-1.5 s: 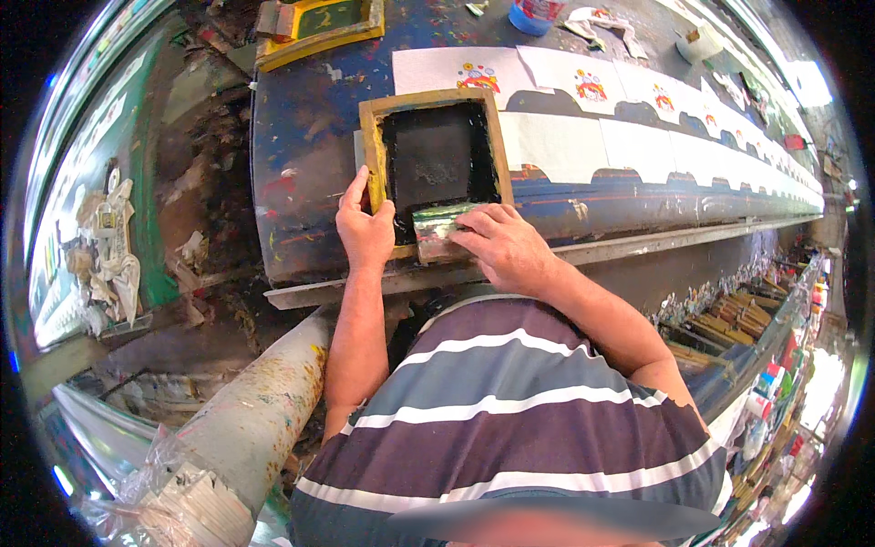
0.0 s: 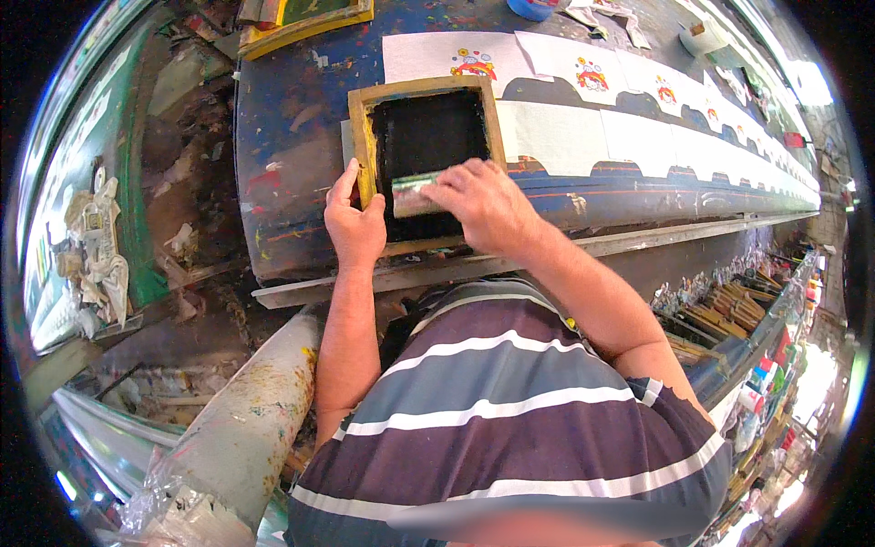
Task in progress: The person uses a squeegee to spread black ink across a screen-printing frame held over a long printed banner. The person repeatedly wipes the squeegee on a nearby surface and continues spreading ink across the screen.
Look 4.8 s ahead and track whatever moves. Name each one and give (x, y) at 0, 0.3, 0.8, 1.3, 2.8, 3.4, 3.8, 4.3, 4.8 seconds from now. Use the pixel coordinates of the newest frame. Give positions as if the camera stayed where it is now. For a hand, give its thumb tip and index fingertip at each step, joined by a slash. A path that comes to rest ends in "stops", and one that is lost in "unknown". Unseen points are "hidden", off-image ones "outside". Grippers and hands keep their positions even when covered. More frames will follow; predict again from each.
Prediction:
wooden screen-printing frame with black ink: (428, 161) (427, 161) (461, 154) (560, 150) (560, 157) (563, 148) (611, 145) (652, 156) (643, 154)
paint-stained squeegee: (427, 193) (429, 229) (469, 229) (469, 229) (563, 110) (561, 208) (597, 200) (649, 197) (651, 205)
left hand: (377, 196)/(354, 161) (373, 194)/(352, 161) (393, 192)/(384, 159) (507, 178)/(515, 156) (502, 175)/(489, 146) (507, 182)/(508, 149) (552, 180)/(562, 161) (605, 177)/(611, 162) (603, 176)/(608, 159)
right hand: (455, 206)/(429, 191) (455, 257)/(437, 234) (526, 242)/(527, 215) (610, 226)/(617, 208) (590, 120)/(566, 104) (590, 226)/(583, 207) (626, 212)/(636, 193) (667, 208)/(674, 194) (668, 216)/(659, 203)

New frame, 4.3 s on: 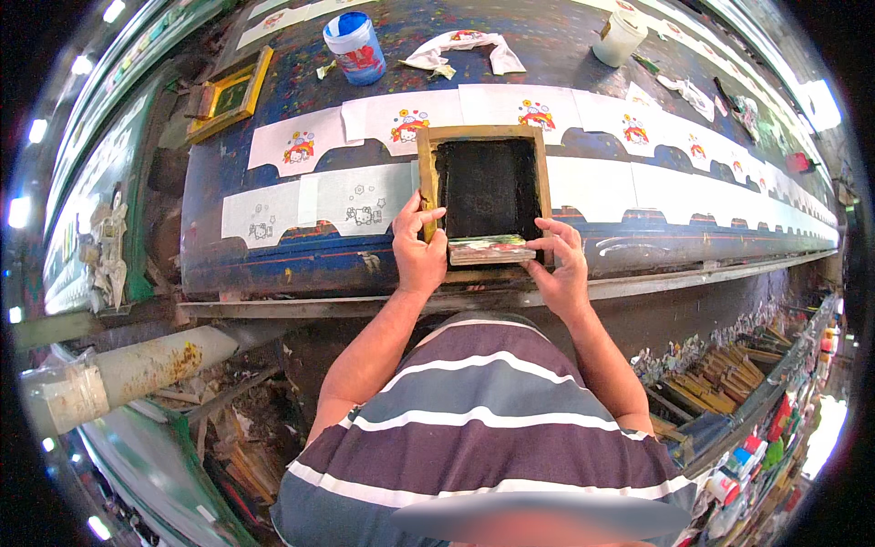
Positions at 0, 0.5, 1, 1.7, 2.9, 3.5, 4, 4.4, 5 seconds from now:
wooden screen-printing frame with black ink: (484, 200) (487, 200) (489, 206) (488, 200) (607, 202) stops
paint-stained squeegee: (491, 250) (488, 260) (487, 149) (485, 261) (605, 253) (597, 200) (589, 169) (595, 252) (599, 248)
white fabric piece: (495, 187) (495, 187) (495, 187) (495, 187) (495, 187) (495, 187) (480, 190) stops
left hand: (437, 231)/(441, 214) (442, 230)/(445, 211) (437, 222)/(435, 197) (438, 231)/(439, 207) (548, 231)/(554, 214) (456, 188)/(451, 175) (430, 193)/(422, 172) (429, 195)/(419, 185) (424, 168)/(414, 137)
right hand: (528, 262)/(529, 244) (512, 272)/(495, 256) (514, 158)/(493, 148) (510, 276)/(495, 257) (629, 271)/(622, 255) (621, 203)/(606, 195) (612, 176)/(594, 164) (617, 265)/(602, 248) (620, 263)/(602, 244)

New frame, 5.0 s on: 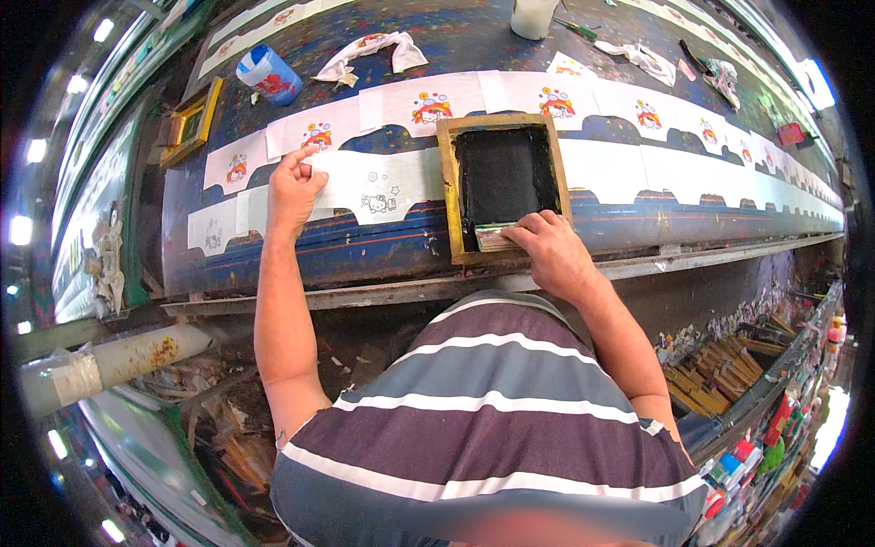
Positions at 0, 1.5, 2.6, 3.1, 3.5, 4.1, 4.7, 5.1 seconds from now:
wooden screen-printing frame with black ink: (505, 186) (532, 169) (614, 181) (614, 184) (610, 183) (655, 176) (700, 186) (696, 184)
paint-stained squeegee: (507, 237) (533, 234) (618, 226) (603, 139) (609, 217) (643, 232) (693, 228) (692, 227)
left hand: (326, 176)/(317, 148) (475, 214)/(483, 193) (566, 206)/(570, 188) (561, 204)/(563, 186) (561, 204)/(562, 186) (588, 209)/(597, 194) (644, 207)/(650, 194) (638, 208)/(642, 196)
right hand: (534, 253)/(508, 232) (566, 247)/(565, 230) (639, 228)/(623, 220) (622, 148)/(602, 134) (628, 232)/(611, 214) (658, 249)/(657, 236) (706, 242)/(706, 230) (704, 243)/(701, 229)

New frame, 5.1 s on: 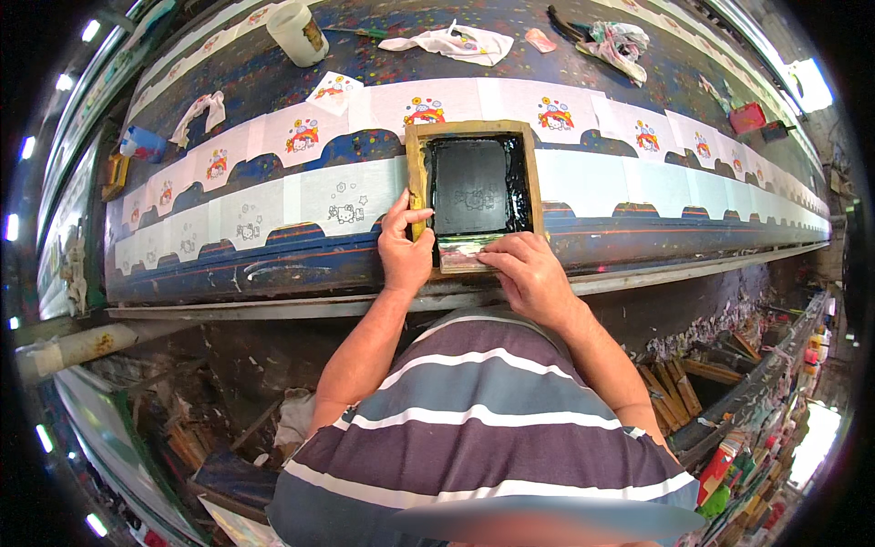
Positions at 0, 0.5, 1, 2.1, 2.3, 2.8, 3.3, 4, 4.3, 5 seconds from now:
wooden screen-printing frame with black ink: (473, 194) (478, 198) (477, 200) (569, 187) (585, 191) (576, 192) (579, 197) (575, 189) (606, 185) (663, 196)
paint-stained squeegee: (473, 253) (479, 219) (473, 174) (569, 246) (587, 247) (585, 248) (578, 143) (580, 246) (604, 245) (666, 240)
left hand: (426, 230)/(427, 214) (429, 227)/(431, 212) (428, 224)/(428, 203) (517, 220)/(524, 202) (535, 220)/(541, 204) (534, 219)/(538, 202) (531, 212)/(532, 190) (532, 221)/(537, 200) (554, 220)/(562, 204) (620, 219)/(627, 205)
right hand: (505, 273)/(485, 256) (509, 221)/(493, 211) (501, 186)/(478, 169) (598, 264)/(596, 249) (615, 265)/(613, 250) (609, 265)/(598, 249) (602, 156)/(585, 141) (598, 265)/(593, 247) (629, 265)/(629, 248) (685, 256)/(685, 244)

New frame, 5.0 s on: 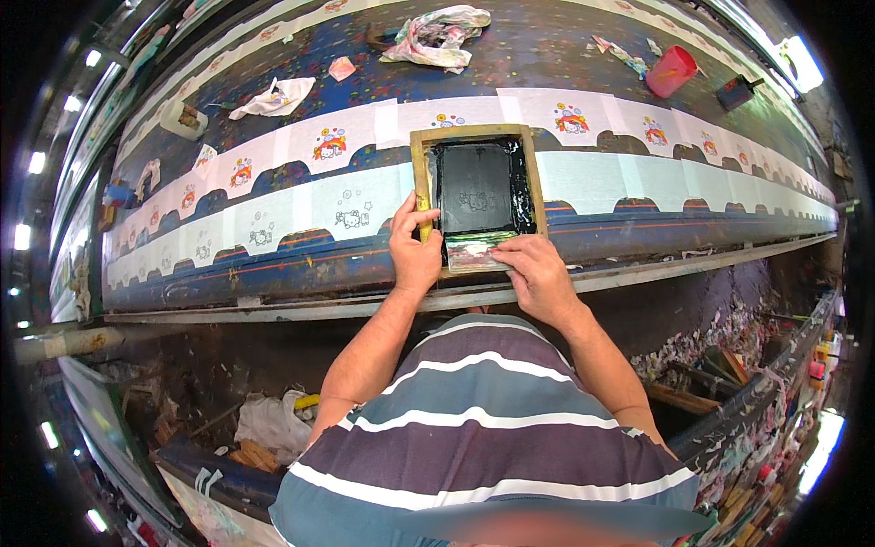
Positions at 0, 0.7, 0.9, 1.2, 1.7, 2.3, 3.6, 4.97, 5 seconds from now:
wooden screen-printing frame with black ink: (477, 197) (484, 199) (483, 200) (480, 202) (476, 193) (570, 188) (582, 196) (665, 193) (665, 194)
paint-stained squeegee: (480, 252) (476, 168) (474, 155) (476, 222) (479, 260) (576, 250) (579, 154) (666, 241) (667, 241)
left hand: (432, 233)/(436, 215) (433, 221)/(433, 202) (434, 222)/(433, 201) (433, 223)/(434, 204) (434, 233)/(436, 212) (524, 223)/(532, 203) (537, 214)/(538, 193) (624, 219)/(632, 203) (625, 221)/(633, 204)
right hand: (513, 271)/(499, 255) (500, 171)/(481, 161) (502, 160)/(477, 148) (502, 235)/(481, 221) (503, 280)/(503, 253) (615, 253)/(619, 234) (602, 160)/(584, 145) (687, 254)/(687, 241) (689, 255)/(689, 241)

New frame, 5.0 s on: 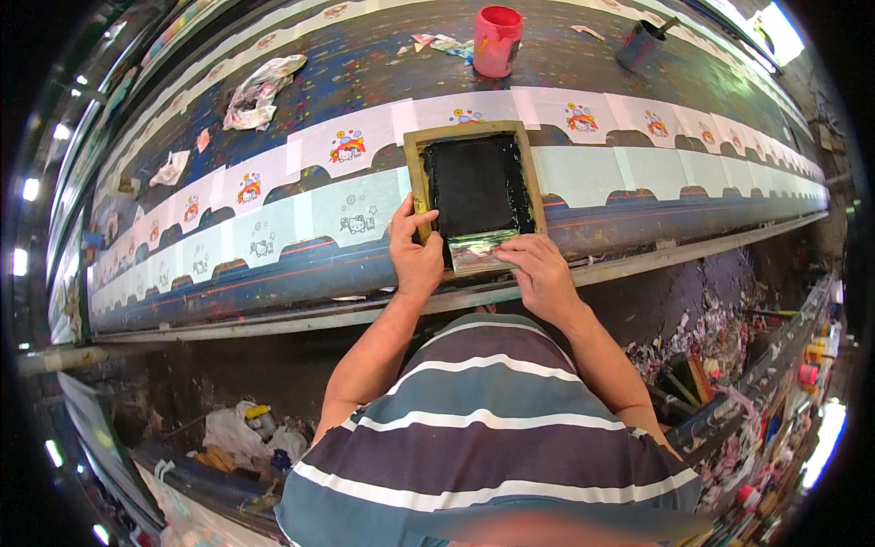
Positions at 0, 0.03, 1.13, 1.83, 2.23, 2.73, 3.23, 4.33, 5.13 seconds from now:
wooden screen-printing frame with black ink: (474, 194) (476, 194) (482, 199) (477, 187) (545, 176) (582, 181) (576, 181) (579, 178) (658, 176)
paint-stained squeegee: (484, 253) (485, 253) (476, 158) (478, 248) (546, 236) (587, 233) (591, 223) (582, 233) (662, 222)
left hand: (430, 233)/(433, 214) (432, 235)/(435, 215) (433, 220)/(430, 200) (432, 230)/(435, 207) (497, 219)/(503, 198) (536, 215)/(540, 195) (539, 214)/(541, 196) (533, 213)/(533, 190) (621, 203)/(627, 186)
right hand: (516, 268)/(500, 252) (520, 269)/(503, 253) (500, 160)/(476, 152) (504, 270)/(491, 249) (577, 253)/(570, 237) (617, 248)/(610, 232) (620, 221)/(602, 211) (606, 250)/(598, 230) (686, 235)/(683, 221)

